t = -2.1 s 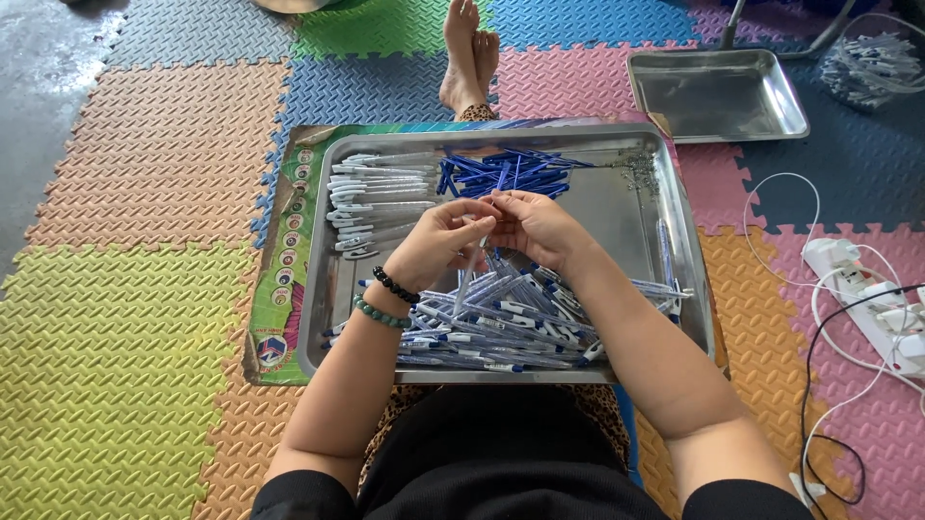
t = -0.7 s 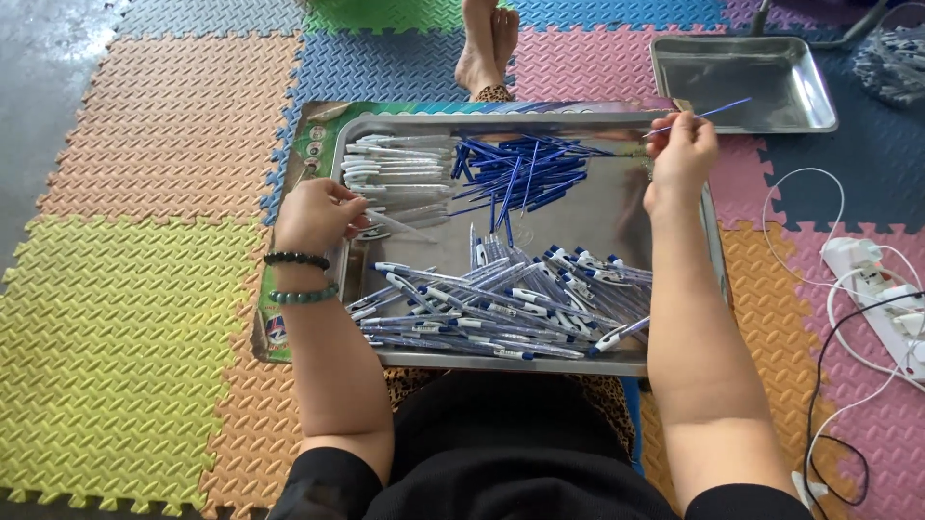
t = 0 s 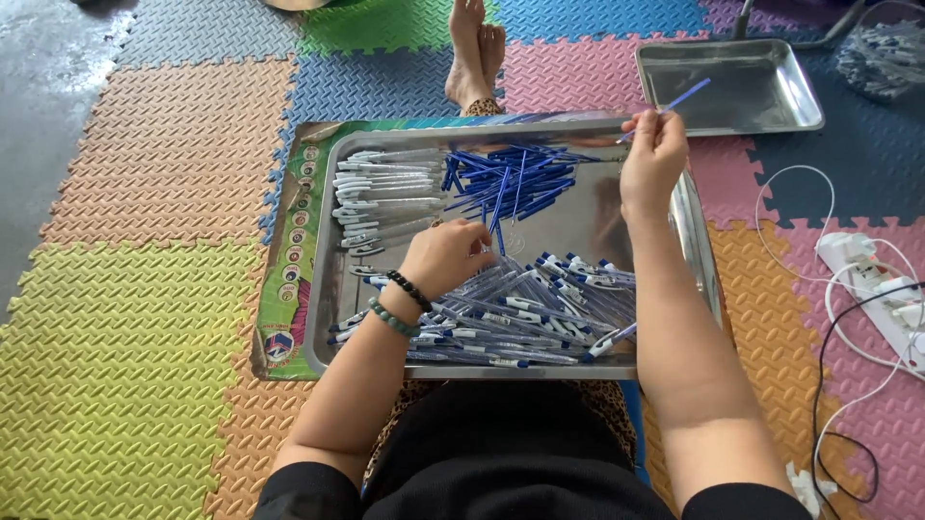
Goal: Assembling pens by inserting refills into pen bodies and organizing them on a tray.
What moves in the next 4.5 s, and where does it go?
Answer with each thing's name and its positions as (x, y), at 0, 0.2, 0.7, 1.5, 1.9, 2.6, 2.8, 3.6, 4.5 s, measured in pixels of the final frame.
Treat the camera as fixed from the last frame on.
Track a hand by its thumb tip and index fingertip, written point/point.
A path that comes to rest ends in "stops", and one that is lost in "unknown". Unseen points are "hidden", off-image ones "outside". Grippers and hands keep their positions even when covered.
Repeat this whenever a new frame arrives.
clear pen body with white clip: hidden hidden (519, 263) (547, 256) (487, 222) (488, 220) (480, 212) stops
blue ink refill: (668, 108) (648, 100) (570, 126) (588, 142) (536, 178) (535, 186) (537, 187) (533, 202) (532, 206)
left hand: (492, 259)/(484, 248) (490, 242)/(488, 237) (518, 250)/(518, 246) (517, 232)/(523, 219) (457, 179)/(470, 170) (495, 219)/(479, 170) (480, 203)/(476, 172) (489, 206)/(483, 165) (489, 209)/(483, 170)
right hand: (650, 108)/(634, 121) (606, 114)/(594, 124) (554, 138)/(546, 150) (552, 141)/(554, 145) (499, 182)/(512, 180) (491, 193)/(504, 189) (495, 188)/(510, 186) (488, 204)/(500, 199) (493, 209)/(503, 205)

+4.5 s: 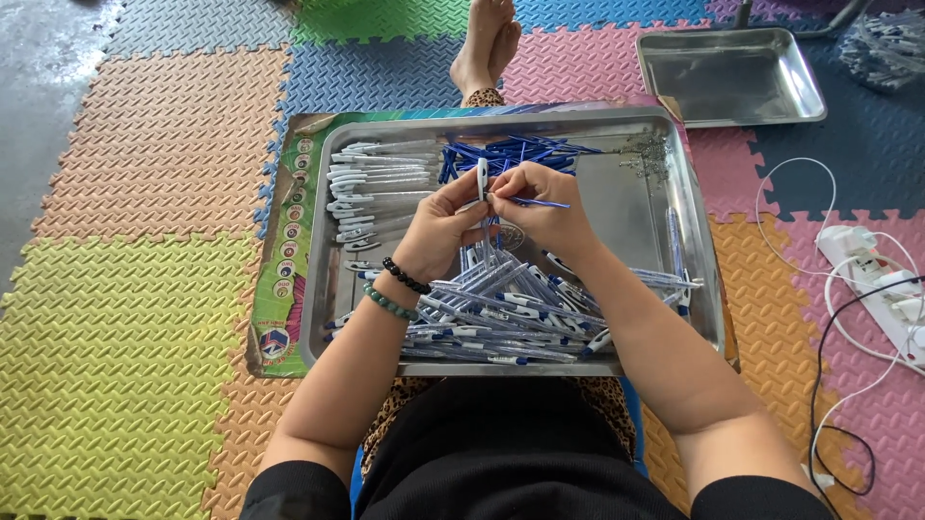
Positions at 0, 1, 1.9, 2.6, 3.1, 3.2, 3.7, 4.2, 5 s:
blue ink refill: (530, 201) (519, 153) hidden hidden hidden hidden hidden hidden hidden
blue ink refill: hidden hidden (517, 174) (524, 146) (512, 186) (514, 198) (521, 197) (516, 209) (525, 204)
left hand: (486, 205)/(480, 164) (497, 218)/(499, 181) (477, 209)/(473, 171) (463, 187)/(470, 165) (462, 186)/(466, 162) stops
right hand: (490, 204)/(501, 200) (515, 150)/(511, 174) (502, 199)/(521, 205) (503, 164)/(510, 173) (477, 203)/(485, 193) (477, 205)/(484, 199) (481, 207)/(494, 200) (477, 207)/(486, 204) (480, 208)/(497, 206)

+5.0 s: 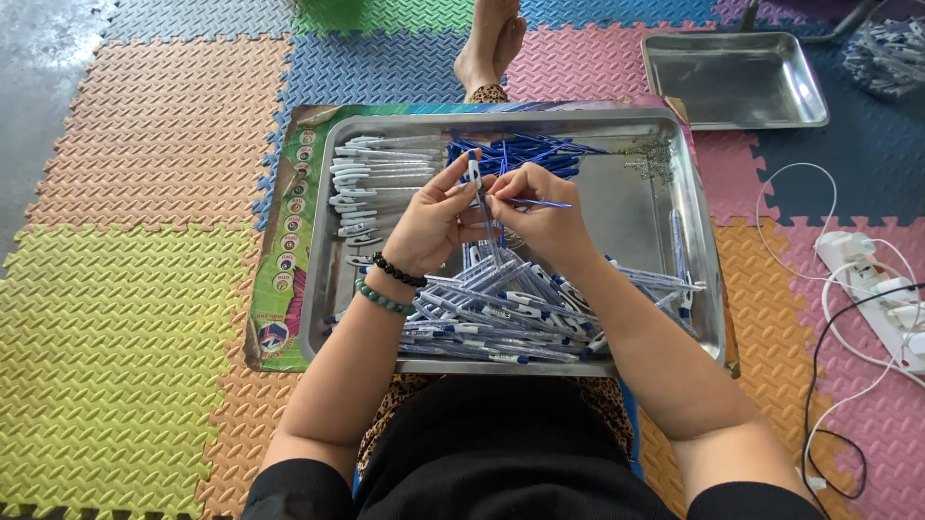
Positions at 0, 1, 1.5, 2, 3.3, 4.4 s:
clear pen body with white clip: (483, 208) (494, 226) (498, 246) (483, 239) (393, 184) hidden
blue ink refill: hidden hidden hidden hidden (649, 124) (713, 110)
left hand: (472, 185)/(473, 152) (490, 199)/(500, 184) (498, 217)/(511, 208) (485, 196)/(495, 186) (370, 156)/(364, 152) (502, 253)/(502, 245)
right hand: (487, 205)/(503, 203) (509, 165)/(539, 150) (524, 156)/(517, 164) (519, 156)/(517, 151) (658, 111)/(651, 113) (715, 103)/(707, 107)

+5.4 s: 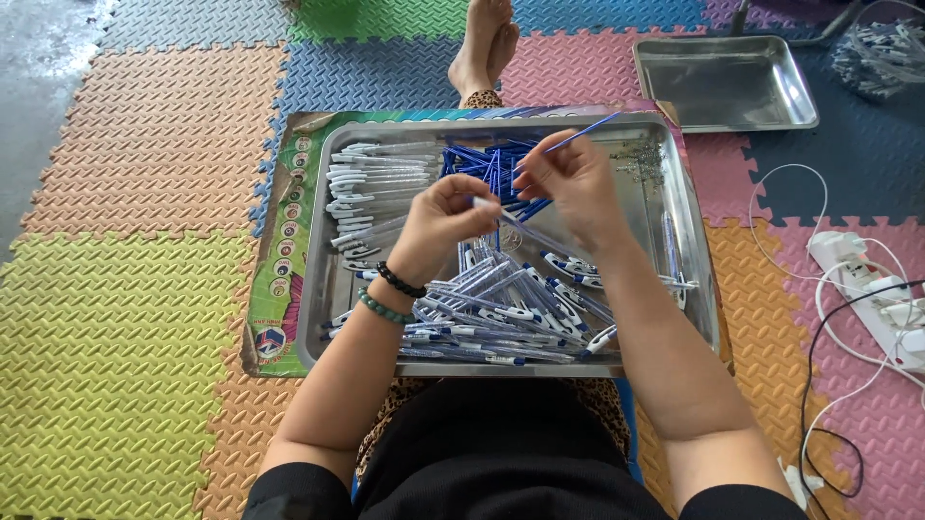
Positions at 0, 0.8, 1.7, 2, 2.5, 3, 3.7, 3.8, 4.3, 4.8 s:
clear pen body with white clip: (517, 227) (481, 212) (480, 214) (478, 217) (477, 208) (489, 234) (483, 264) (483, 262) (470, 241) (451, 244)
blue ink refill: (568, 140) (528, 178) (516, 197) (509, 217) (526, 196) (551, 168) (600, 157) (603, 155) (533, 190) (573, 175)
left hand: (493, 209)/(485, 187) (459, 181)/(468, 157) (460, 179)/(463, 157) (459, 178)/(462, 163) (458, 181)/(464, 158) (489, 204)/(487, 175) (497, 225)/(497, 198) (495, 224)/(499, 196) (474, 200)/(481, 195) (476, 195)/(484, 187)
right hand: (530, 154)/(535, 156) (486, 192)/(497, 186) (477, 202)/(487, 197) (475, 202)/(479, 202) (480, 198)/(493, 196) (508, 181)/(495, 183) (556, 134)/(543, 144) (554, 143)/(548, 157) (492, 185)/(485, 215) (543, 153)/(525, 168)

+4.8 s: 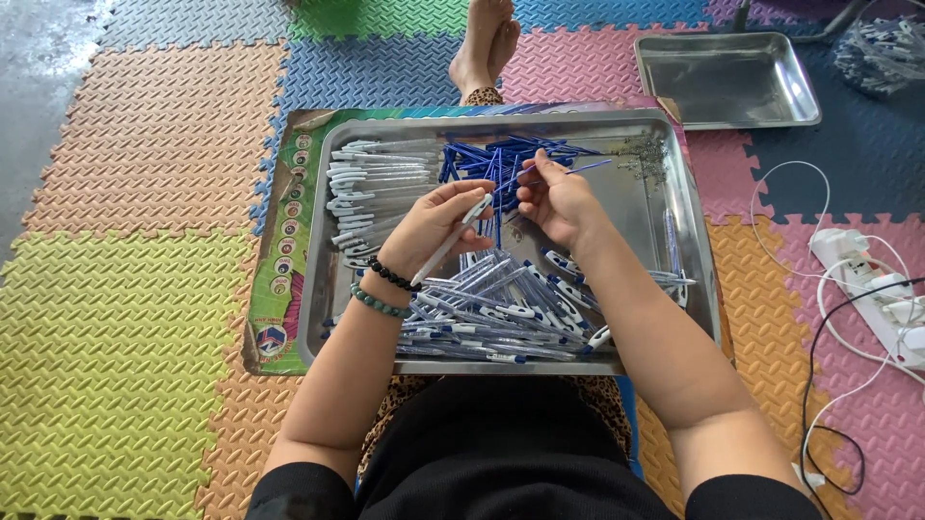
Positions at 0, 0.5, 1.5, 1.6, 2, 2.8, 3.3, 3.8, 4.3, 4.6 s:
clear pen body with white clip: (452, 240) (456, 245) (380, 203) (356, 219) (348, 235) stops
clear pen body with white clip: hidden hidden hidden hidden hidden hidden hidden hidden (585, 273) (569, 253)
blue ink refill: (575, 170) (557, 178) (699, 135) (701, 135) (700, 140) (585, 175) (563, 193) (563, 193) (563, 193) hidden
blue ink refill: hidden (498, 198) (683, 116) (695, 116) (699, 112) (654, 144) (632, 159) (646, 117) (593, 124) (552, 139)
left hand: (478, 191)/(485, 184) (479, 198)/(489, 192) (330, 168)/(337, 160) (310, 180)/(314, 174) (310, 199)/(314, 198) (462, 248)/(464, 239) (476, 252)/(476, 249) (565, 275)/(588, 254) (549, 265)/(556, 261) (541, 249)/(547, 245)
right hand: (544, 149)/(527, 164) (519, 167)/(504, 183) (700, 101)/(681, 108) (709, 101)/(691, 109) (707, 95)/(687, 109) (579, 161)/(577, 150) (630, 147)/(635, 147) (627, 138)/(621, 126) (580, 156)/(590, 158) (538, 167)/(549, 175)

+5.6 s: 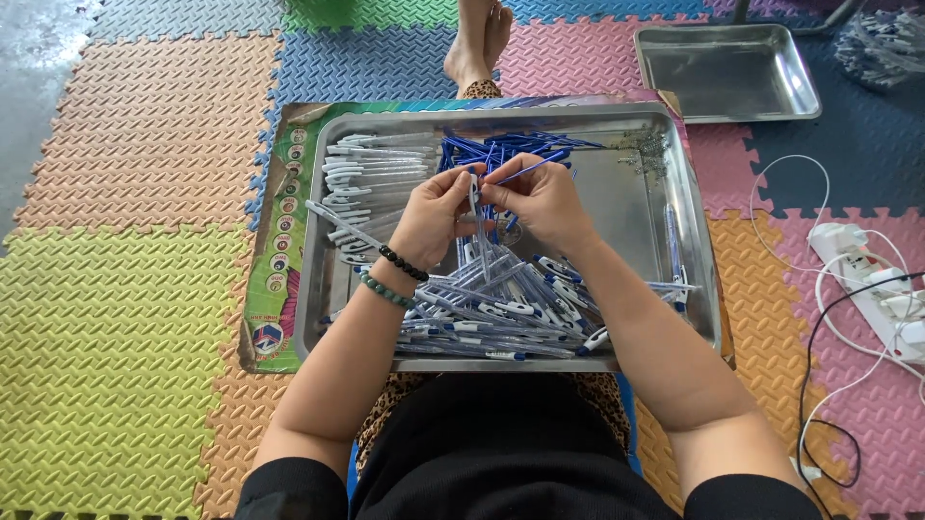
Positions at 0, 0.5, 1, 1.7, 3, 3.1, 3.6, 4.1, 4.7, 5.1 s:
clear pen body with white clip: (480, 222) (476, 218) (476, 218) (480, 227) (487, 251) (487, 248) (492, 259) (482, 220) (393, 146) (383, 141)
blue ink refill: (526, 169) (519, 174) (518, 178) (541, 162) (559, 215) stops
blue ink refill: hidden hidden hidden hidden hidden hidden (508, 191) (510, 194) (612, 136) (700, 103)
left hand: (464, 174)/(478, 167) (458, 168)/(473, 160) (456, 167)/(471, 160) (467, 176)/(469, 158) (489, 200)/(493, 181) (492, 200)/(493, 181) (495, 211)/(500, 199) (487, 203)/(494, 201) (351, 140)/(347, 137) (346, 147)/(334, 134)
right hand: (483, 191)/(488, 182) (479, 200)/(482, 190) (476, 201)/(479, 191) (507, 172)/(499, 156) (520, 160)/(526, 169) (494, 178)/(495, 204) (517, 164)/(508, 181) (509, 172)/(507, 188) (632, 104)/(623, 120) (715, 89)/(693, 99)

